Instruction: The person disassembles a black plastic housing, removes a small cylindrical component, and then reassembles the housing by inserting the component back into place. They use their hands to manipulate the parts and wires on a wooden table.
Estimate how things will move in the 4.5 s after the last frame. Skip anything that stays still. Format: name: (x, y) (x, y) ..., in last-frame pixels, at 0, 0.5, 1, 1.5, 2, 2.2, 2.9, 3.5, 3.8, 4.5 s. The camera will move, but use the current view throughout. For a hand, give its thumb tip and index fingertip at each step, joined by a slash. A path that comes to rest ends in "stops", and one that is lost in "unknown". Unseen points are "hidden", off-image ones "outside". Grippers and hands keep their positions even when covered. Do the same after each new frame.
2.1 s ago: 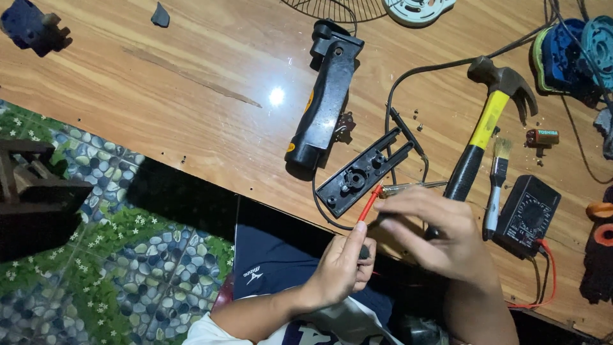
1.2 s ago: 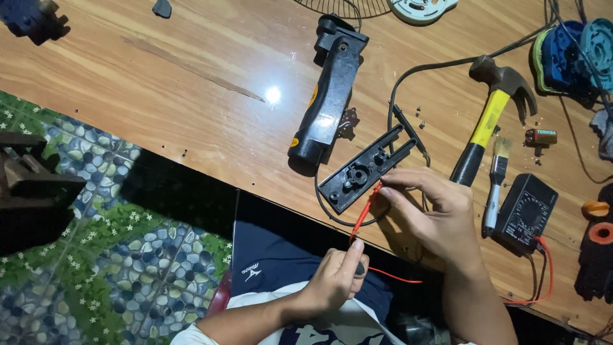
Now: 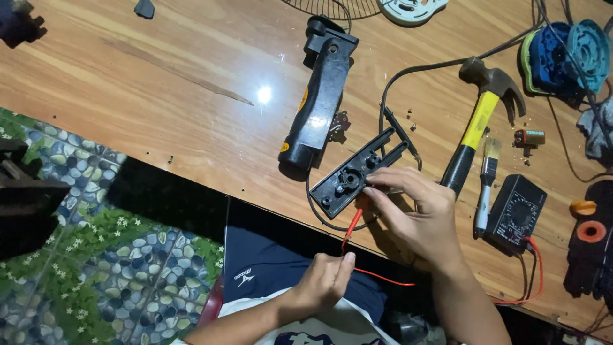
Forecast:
small black cylindrical component: (365, 185) (343, 174) (342, 172) (344, 174) (340, 175) (342, 175) (341, 175) (339, 175) (336, 176) (348, 178)
left hand: (350, 256)/(341, 286) (346, 253)/(338, 284) (345, 251)/(337, 284) (343, 251)/(337, 282) (345, 253)/(339, 282) (345, 254)/(338, 282) (347, 268)/(342, 283) (306, 239)/(319, 244) (305, 208)/(315, 219) (306, 208)/(316, 218)
right hand: (370, 195)/(370, 180) (351, 181)/(351, 169) (353, 184)/(346, 167) (353, 182)/(347, 167) (348, 182)/(343, 169) (347, 180)/(346, 170) (348, 181)/(345, 171) (345, 175)/(339, 167) (341, 177)/(335, 170) (355, 178)/(349, 173)

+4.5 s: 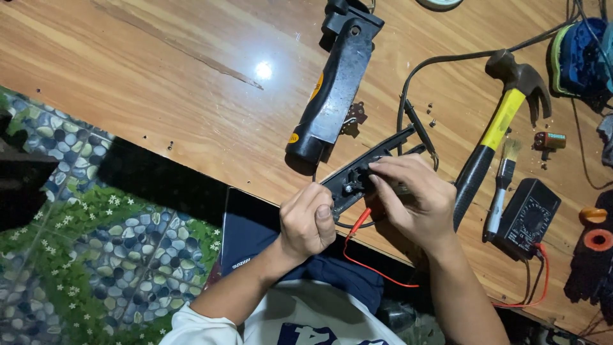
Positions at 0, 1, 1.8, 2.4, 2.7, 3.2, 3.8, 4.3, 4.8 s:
small black cylindrical component: (369, 172) (357, 170) (352, 173) (358, 175) (359, 178) (358, 176) (355, 173) stops
right hand: (376, 172)/(370, 167) (365, 168)/(362, 163) (359, 171)/(358, 166) (362, 176)/(363, 167) (364, 178)/(364, 175) (364, 177)/(360, 174) (365, 172)/(359, 167) (366, 175)/(358, 169) (366, 172)/(361, 164)

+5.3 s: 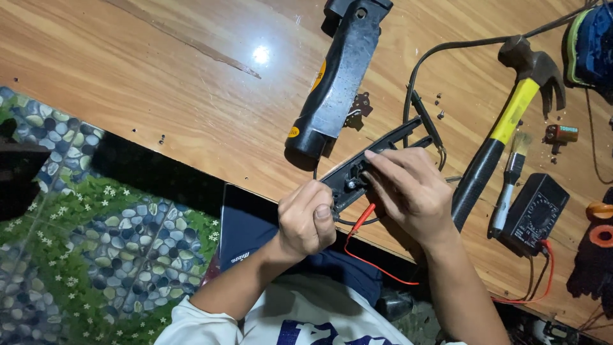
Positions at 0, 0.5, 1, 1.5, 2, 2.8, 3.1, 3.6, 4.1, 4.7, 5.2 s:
small black cylindrical component: (365, 166) (363, 172) (364, 171) (362, 173) (364, 172) (363, 173) (364, 171) (396, 170) (441, 154) (426, 159) (387, 171)
flat black plastic housing cover: (362, 161) (364, 162) (366, 161) (364, 162) (365, 161) (368, 161) (368, 161) (376, 168) stops
right hand: (373, 166)/(367, 158) (373, 168)/(367, 170) (373, 167)/(367, 168) (373, 172)/(365, 172) (371, 173)/(370, 171) (375, 173)/(364, 170) (373, 174)/(370, 172) (404, 170)/(399, 170) (447, 157)/(435, 154) (435, 162)/(430, 156) (388, 175)/(395, 169)

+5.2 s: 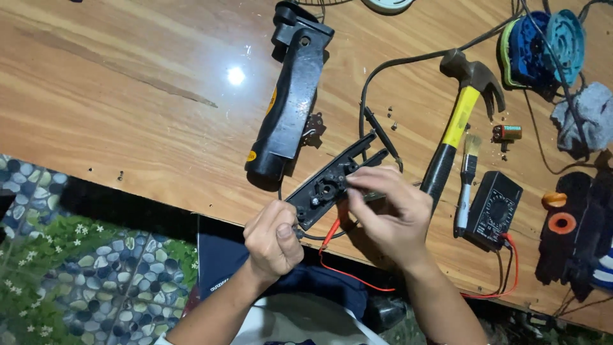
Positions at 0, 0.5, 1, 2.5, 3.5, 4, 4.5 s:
small black cylindrical component: (344, 183) (328, 183) (326, 183) (354, 181) (320, 186) stops
flat black plastic housing cover: (331, 183) (323, 181) (322, 179) (326, 183) (316, 183) stops
right hand: (346, 187)/(350, 180) (332, 182)/(328, 178) (330, 183)/(329, 177) (349, 189)/(350, 175) (327, 188)/(314, 181) (324, 191)/(319, 188) (325, 180)/(320, 183)

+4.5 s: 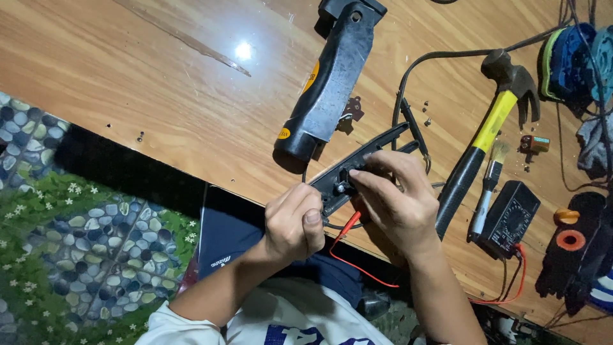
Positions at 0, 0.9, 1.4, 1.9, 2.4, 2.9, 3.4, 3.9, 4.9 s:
small dark grey plastic cap: hidden hidden hidden hidden (334, 228) (364, 218) (381, 180) (381, 177) (351, 180)
left hand: (312, 207)/(321, 217) (313, 204)/(322, 216) (312, 204)/(320, 218) (306, 204)/(318, 215) (320, 203)/(335, 238) (299, 210)/(316, 240) (343, 202)/(309, 159) (349, 208)/(315, 164) (347, 210)/(320, 176)
right hand: (360, 168)/(354, 171) (354, 177)/(351, 173) (359, 178)/(356, 173) (370, 175)/(363, 171) (336, 233)/(337, 221) (363, 226)/(369, 212) (382, 188)/(380, 169) (375, 186)/(382, 168) (360, 184)/(357, 176)

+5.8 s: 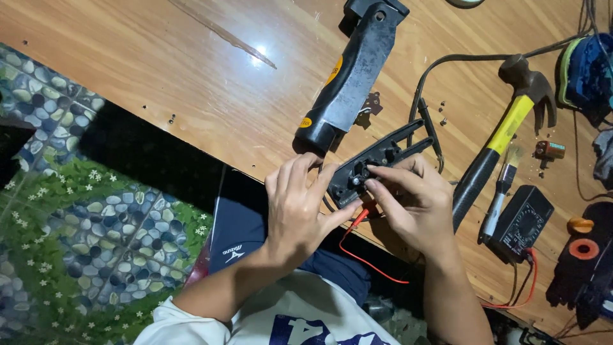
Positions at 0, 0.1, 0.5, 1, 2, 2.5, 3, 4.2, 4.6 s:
flat black plastic housing cover: (373, 163) (372, 163) (372, 162) (372, 162) (374, 162) (373, 162) (379, 156) stops
left hand: (361, 201)/(339, 165) (361, 200)/(339, 166) (361, 200)/(337, 167) (361, 201)/(338, 168) (360, 201)/(339, 169) (360, 202)/(338, 170) (374, 206)/(369, 157) (370, 187)/(372, 153) (370, 187)/(372, 152)
right hand: (370, 181)/(370, 171) (373, 181)/(373, 173) (366, 180)/(369, 170) (374, 170)/(371, 160) (376, 173)/(365, 166) (381, 171)/(371, 168) (380, 167)/(373, 163) (419, 168)/(406, 146) (414, 168)/(417, 149)

